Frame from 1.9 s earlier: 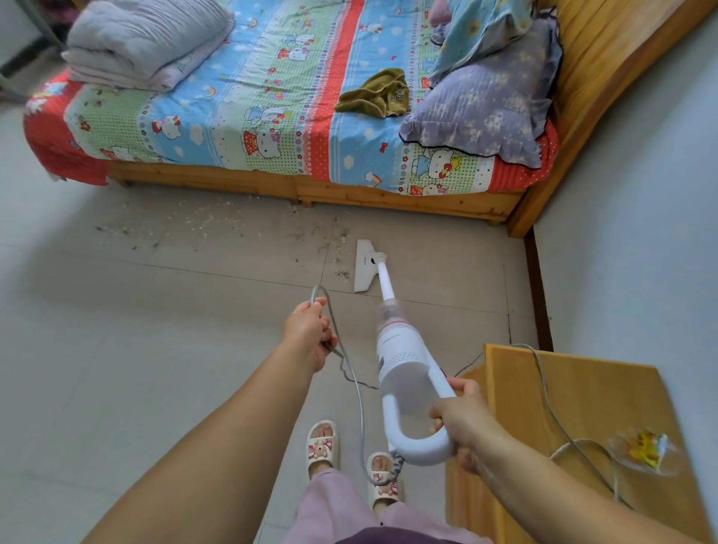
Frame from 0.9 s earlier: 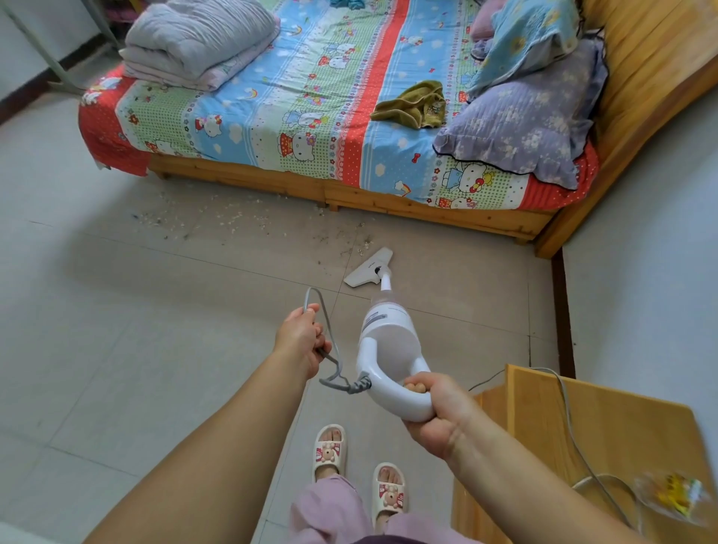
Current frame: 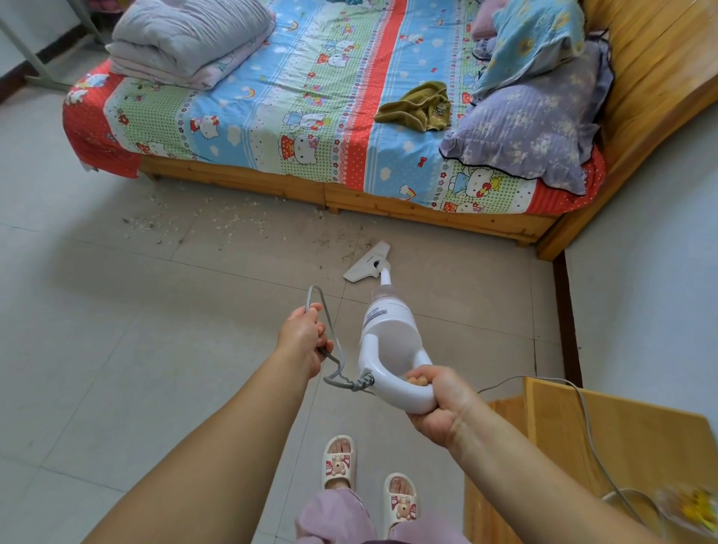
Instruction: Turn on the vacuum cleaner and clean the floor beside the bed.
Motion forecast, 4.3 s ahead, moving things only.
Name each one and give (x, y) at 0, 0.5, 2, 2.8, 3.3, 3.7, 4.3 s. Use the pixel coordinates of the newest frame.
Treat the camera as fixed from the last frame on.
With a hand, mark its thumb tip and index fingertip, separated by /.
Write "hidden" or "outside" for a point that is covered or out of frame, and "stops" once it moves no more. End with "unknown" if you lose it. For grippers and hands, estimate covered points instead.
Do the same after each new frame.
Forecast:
white stick vacuum cleaner: (389, 323) (376, 304) (358, 261) (395, 254) (401, 247) (403, 245) (401, 241)
gray power cord: (331, 337) (323, 315) (308, 280) (340, 259) stops
left hand: (311, 314)/(324, 305) (303, 294)/(317, 286) (289, 264)/(303, 258) (320, 242)/(333, 237) (315, 248)/(327, 241) stops
right hand: (406, 383)/(405, 371) (391, 360)/(397, 350) (371, 306)/(372, 296) (421, 296)/(425, 281) (437, 280)/(434, 263) (442, 276)/(438, 260) (440, 267)/(436, 254)

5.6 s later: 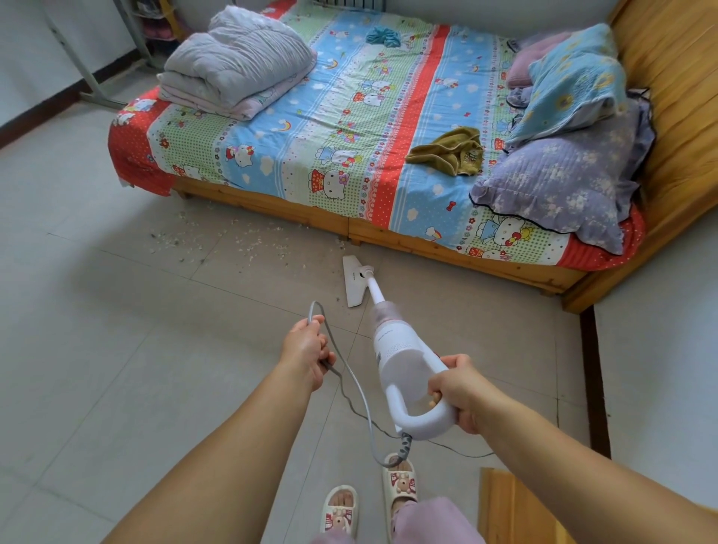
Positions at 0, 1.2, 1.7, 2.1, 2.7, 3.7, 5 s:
white stick vacuum cleaner: (397, 345) (387, 368) (397, 394) (378, 433) (324, 402) (262, 290) (252, 250)
gray power cord: (334, 348) (309, 368) (311, 386) (317, 418) (279, 398) (210, 306) (205, 276)
left hand: (313, 326)/(327, 317) (287, 341)/(303, 333) (287, 361)/(304, 351) (293, 387)/(310, 376) (253, 389)/(267, 376) (186, 301)/(201, 292) (183, 286)/(199, 278)
right hand: (439, 392)/(435, 365) (433, 423)/(434, 396) (438, 463)/(442, 426) (409, 513)/(411, 472) (332, 476)/(336, 446) (283, 327)/(281, 317) (249, 286)/(253, 278)

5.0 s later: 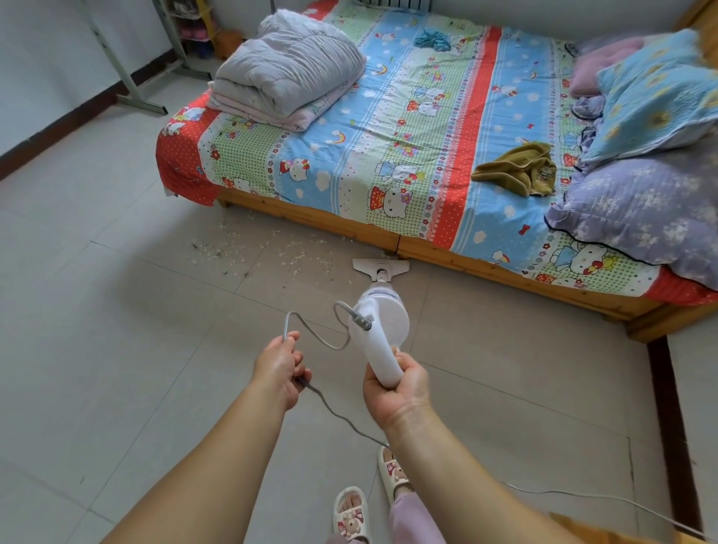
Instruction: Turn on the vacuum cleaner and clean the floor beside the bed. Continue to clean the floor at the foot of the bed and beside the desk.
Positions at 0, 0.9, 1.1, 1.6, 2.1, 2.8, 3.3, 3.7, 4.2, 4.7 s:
white stick vacuum cleaner: (383, 314) (382, 298) (376, 287) (366, 262) (375, 258) (375, 276) (330, 303) (301, 320) (294, 304) (294, 315)
gray power cord: (310, 331) (310, 325) (302, 321) (271, 321) (280, 308) (295, 288) (263, 308) (249, 316) (227, 319) (229, 323)
left hand: (288, 343)/(302, 332) (291, 343)/(303, 335) (288, 345)/(299, 336) (268, 355)/(280, 346) (281, 337)/(292, 329) (289, 307)/(300, 300) (246, 310)/(258, 302) (234, 308)/(249, 302) (207, 313)/(220, 305) (211, 308)/(225, 300)
right hand: (379, 356)/(389, 350) (368, 343)/(378, 338) (356, 318)/(349, 310) (343, 280)/(337, 273) (352, 278)/(348, 271) (347, 307)/(345, 302) (319, 352)/(314, 342) (299, 382)/(293, 374) (306, 346)/(305, 340) (295, 360)/(303, 349)

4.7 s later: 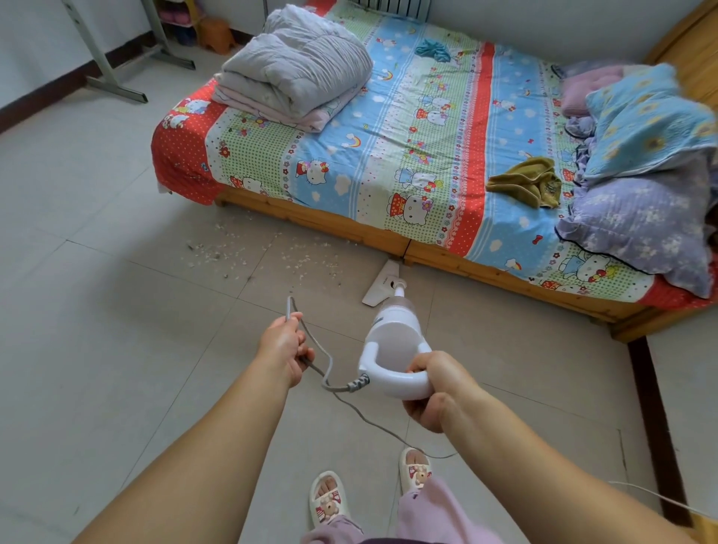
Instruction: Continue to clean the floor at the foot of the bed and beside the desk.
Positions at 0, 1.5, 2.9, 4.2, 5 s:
white stick vacuum cleaner: (395, 331) (402, 304) (389, 342) (359, 286) (374, 247)
gray power cord: (312, 339) (325, 333) (317, 344) (276, 318) (296, 280)
left hand: (292, 323)/(306, 314) (295, 330)/(306, 322) (292, 328)/(303, 321) (254, 318)/(266, 309) (277, 295)/(288, 286)
right hand: (407, 378)/(404, 366) (432, 340)/(427, 334) (417, 398)/(413, 391) (380, 338)/(377, 329) (389, 295)/(397, 291)

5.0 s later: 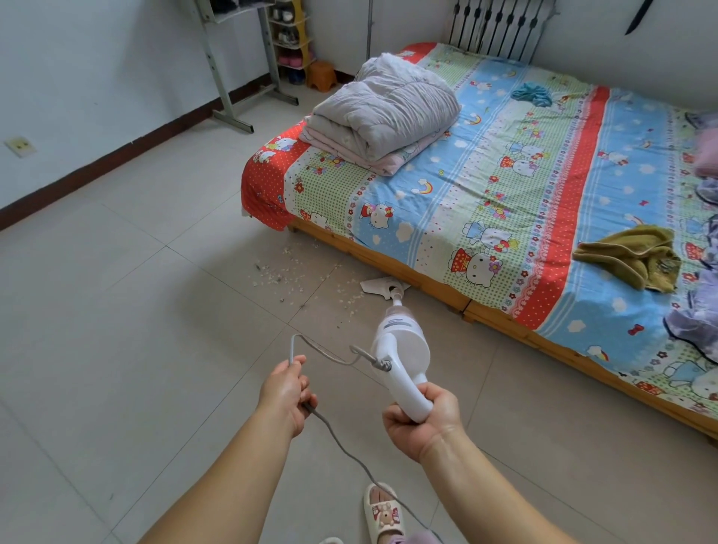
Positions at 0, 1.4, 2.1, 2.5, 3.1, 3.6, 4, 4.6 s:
white stick vacuum cleaner: (401, 339) (414, 333) (391, 319) (379, 311) (403, 313) (428, 332) (445, 361) (422, 360)
gray power cord: (316, 350) (332, 344) (311, 330) (301, 323) (317, 321) (333, 333) (361, 350) (345, 369)
left hand: (293, 365)/(307, 355) (313, 344)/(324, 335) (287, 326)/(298, 318) (275, 315)/(288, 309) (289, 306)/(302, 300) (306, 316)/(319, 309) (336, 328)/(348, 319) (319, 344)/(331, 336)
right hand: (406, 402)/(418, 397) (437, 406)/(440, 395) (425, 370)/(420, 364) (414, 356)/(410, 352) (441, 366)/(445, 358) (465, 390)/(466, 382) (489, 426)/(488, 419) (456, 416)/(452, 410)

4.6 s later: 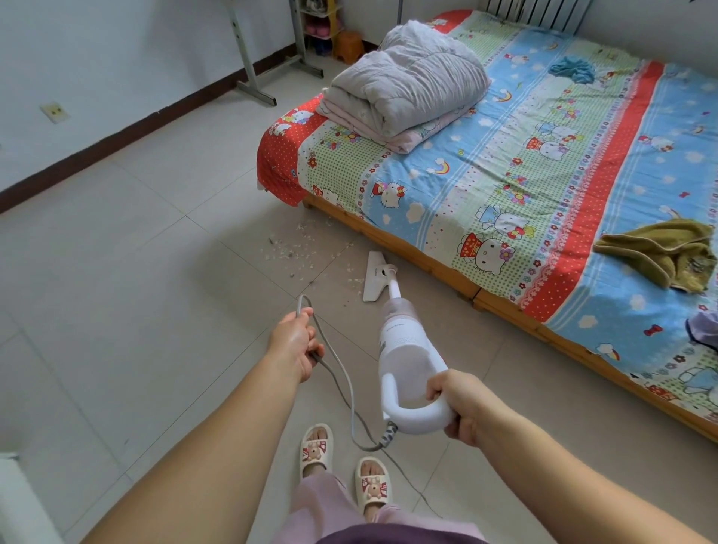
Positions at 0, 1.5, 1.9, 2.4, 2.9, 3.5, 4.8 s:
white stick vacuum cleaner: (404, 341) (384, 339) (370, 354) (311, 409) (262, 416) (242, 385) (300, 306)
gray power cord: (328, 343) (318, 348) (287, 357) (256, 381) (227, 389) (218, 371) (226, 322)
left hand: (303, 317)/(316, 309) (292, 323)/(307, 316) (259, 330)/(274, 324) (237, 347)/(253, 340) (201, 359)/(218, 351) (195, 351)/(215, 343) (208, 324)/(224, 318)
right hand: (431, 398)/(429, 393) (423, 396)/(419, 389) (403, 418)/(404, 409) (327, 500)/(327, 494) (264, 501)/(265, 491) (238, 472)/(248, 462) (309, 370)/(312, 361)

